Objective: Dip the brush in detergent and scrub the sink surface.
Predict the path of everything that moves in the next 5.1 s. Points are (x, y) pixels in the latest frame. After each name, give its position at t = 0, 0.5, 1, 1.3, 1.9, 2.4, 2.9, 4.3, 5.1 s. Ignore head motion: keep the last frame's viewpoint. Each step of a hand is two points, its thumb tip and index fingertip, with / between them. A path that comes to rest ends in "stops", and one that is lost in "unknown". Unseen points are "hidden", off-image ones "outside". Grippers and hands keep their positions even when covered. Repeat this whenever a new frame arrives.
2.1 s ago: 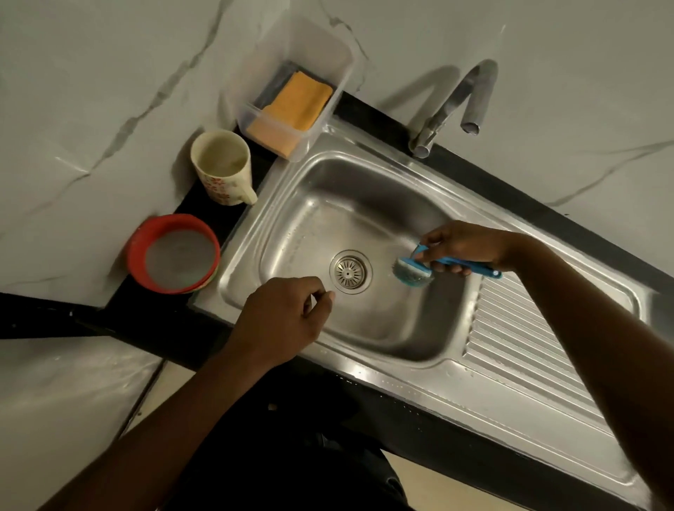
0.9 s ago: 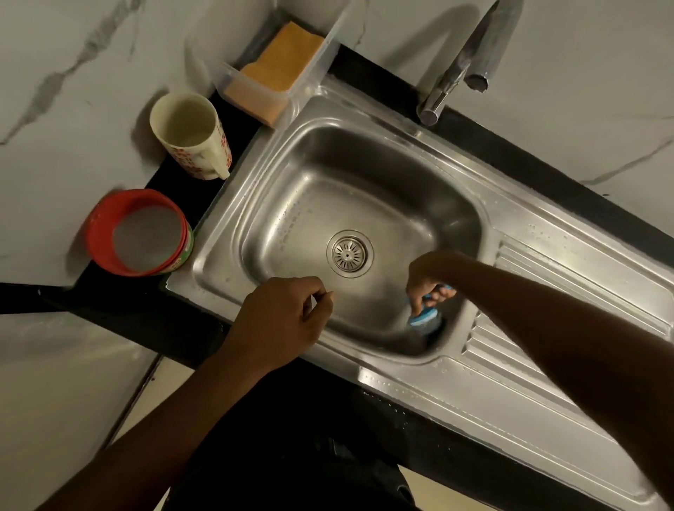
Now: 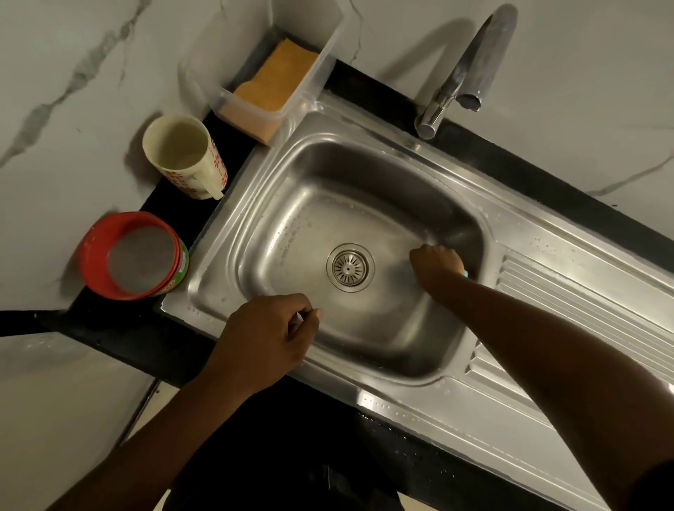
blue scrub brush: (455, 274) (425, 303) (397, 330) (416, 265) (411, 263) (417, 272) (389, 259) (349, 243) (349, 219)
left hand: (320, 311)/(303, 330) (330, 310)/(311, 326) (332, 301)/(316, 314) (316, 299)/(301, 311) (306, 286)/(294, 299) (310, 275)/(294, 291) (309, 278)/(294, 292) (297, 272)/(284, 286) (289, 267)/(278, 283)
right hand: (429, 271)/(421, 263) (392, 297)/(403, 287) (399, 309)/(418, 303) (418, 244)/(445, 238) (407, 251)/(433, 237) (402, 260)/(445, 248) (384, 255)/(403, 241) (344, 242)/(352, 226) (343, 217)/(354, 200)

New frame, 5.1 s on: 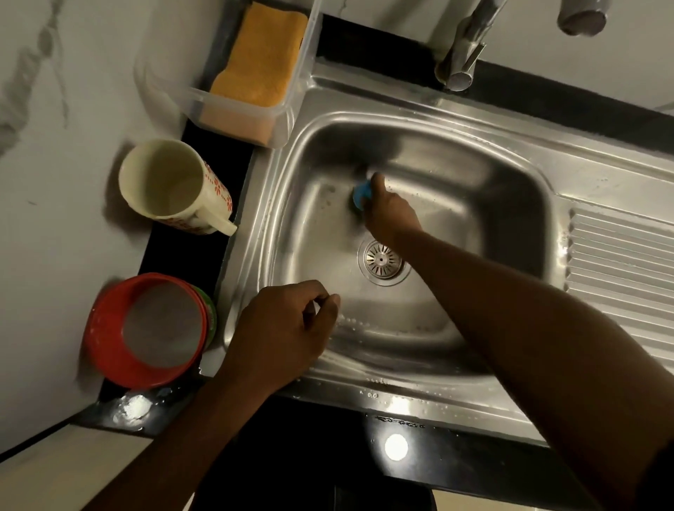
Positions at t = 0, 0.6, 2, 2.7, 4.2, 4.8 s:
blue scrub brush: (373, 206) (404, 313) (442, 342) (461, 329) (442, 226) (462, 232)
left hand: (338, 294)/(329, 315) (342, 294)/(329, 316) (364, 292)/(352, 312) (363, 291)/(347, 311) (352, 288)/(341, 307) (353, 304)/(341, 324)
right hand: (366, 205)/(373, 183) (398, 321)/(383, 296) (419, 330)/(431, 313) (438, 309)/(450, 302) (430, 205)/(457, 189) (450, 214)/(493, 194)

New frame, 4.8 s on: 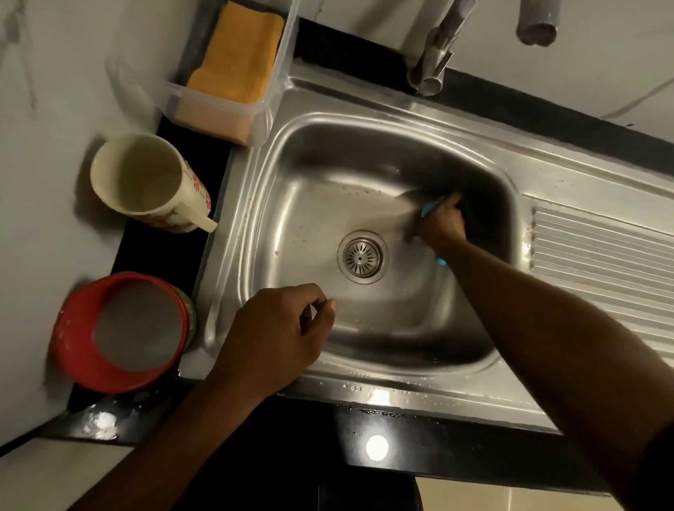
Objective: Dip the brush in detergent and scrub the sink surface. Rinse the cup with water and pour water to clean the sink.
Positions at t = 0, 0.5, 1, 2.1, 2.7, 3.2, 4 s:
blue scrub brush: (435, 230) (416, 270) (439, 293) (146, 391) (139, 436) (148, 438) (148, 438)
left hand: (335, 299)/(324, 319) (358, 348)/(342, 372) (355, 492)/outside outside outside (315, 493)/outside (290, 311)/(295, 323)
right hand: (423, 213)/(463, 194) (400, 256)/(417, 244) (454, 335)/(455, 319) (144, 468)/(123, 451) outside/(140, 498) (380, 487)/(372, 469) (312, 280)/(318, 263)

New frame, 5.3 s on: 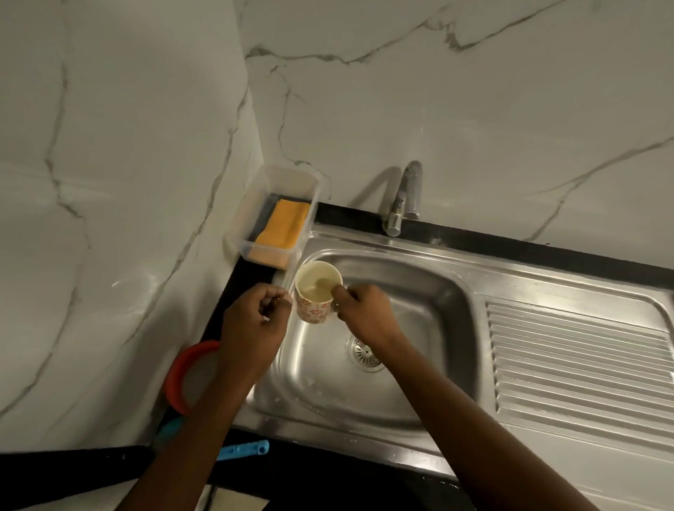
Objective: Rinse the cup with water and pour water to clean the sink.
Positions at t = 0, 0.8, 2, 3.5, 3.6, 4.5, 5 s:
cream mug with red floral pattern: (317, 292) (409, 282) (399, 263) (400, 264) (400, 265) (399, 270) (348, 354)
left hand: (287, 300)/(287, 300) (373, 244)/(401, 219) (361, 257)/(369, 251) (355, 275)/(364, 267) (356, 277)/(364, 269) (351, 336)/(359, 324) (321, 423)/(288, 385)
right hand: (335, 286)/(341, 314) (428, 278)/(432, 307) (417, 257)/(417, 280) (419, 256)/(422, 282) (419, 256)/(422, 282) (420, 261)/(418, 286) (359, 339)/(379, 360)

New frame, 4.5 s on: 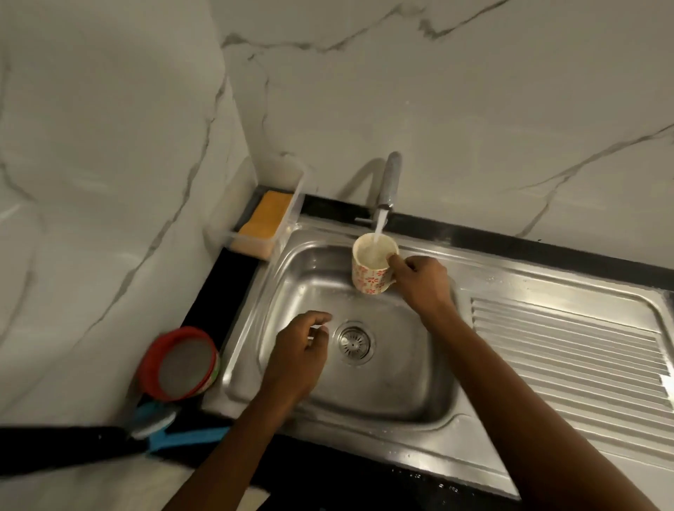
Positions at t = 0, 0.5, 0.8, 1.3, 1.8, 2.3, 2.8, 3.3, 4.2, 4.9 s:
cream mug with red floral pattern: (374, 263) (320, 347) (270, 356) (284, 355) (278, 370) (282, 335) (314, 333) (311, 323) (329, 294) (396, 315)
left hand: (322, 328)/(331, 316) (290, 414)/(260, 376) (277, 398)/(237, 368) (288, 402)/(260, 368) (291, 412)/(274, 382) (281, 366)/(258, 326) (278, 345)/(263, 305) (267, 330)/(270, 287) (301, 287)/(301, 245) (329, 271)/(339, 230)
right hand: (394, 254)/(392, 279) (331, 331)/(351, 353) (277, 338)/(300, 350) (283, 332)/(310, 344) (280, 352)/(308, 354) (280, 315)/(307, 323) (316, 314)/(332, 329) (317, 306)/(330, 322) (336, 284)/(327, 295) (411, 311)/(404, 324)

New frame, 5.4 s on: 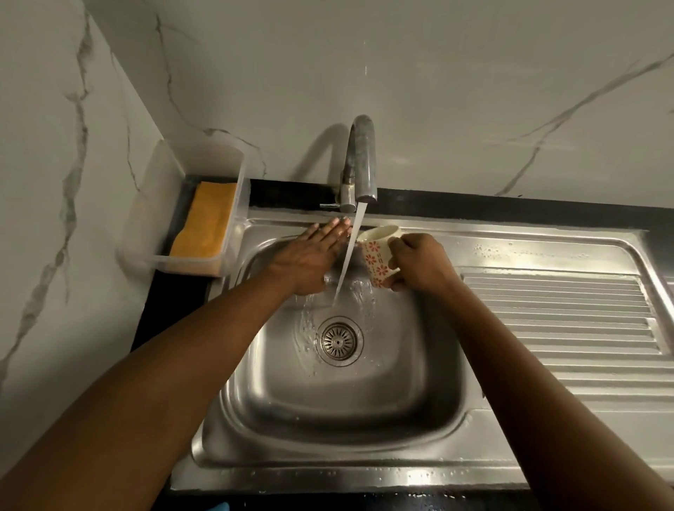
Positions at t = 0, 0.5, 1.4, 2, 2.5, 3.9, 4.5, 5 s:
cream mug with red floral pattern: (381, 255) (442, 236) (475, 234) (463, 223) (514, 224) (512, 432) (404, 493) (406, 479)
left hand: (325, 274)/(349, 228) (306, 296)/(309, 256) (461, 253)/(416, 235) (434, 253)/(411, 220) (457, 256)/(452, 223) (403, 450)/(395, 404) outside/(372, 456) (318, 508)/(285, 449)
right hand: (393, 241)/(388, 249) (456, 217)/(453, 236) (467, 215)/(473, 208) (457, 209)/(466, 209) (511, 217)/(516, 205) (522, 432)/(553, 439) outside/(403, 480) (391, 488)/(407, 452)

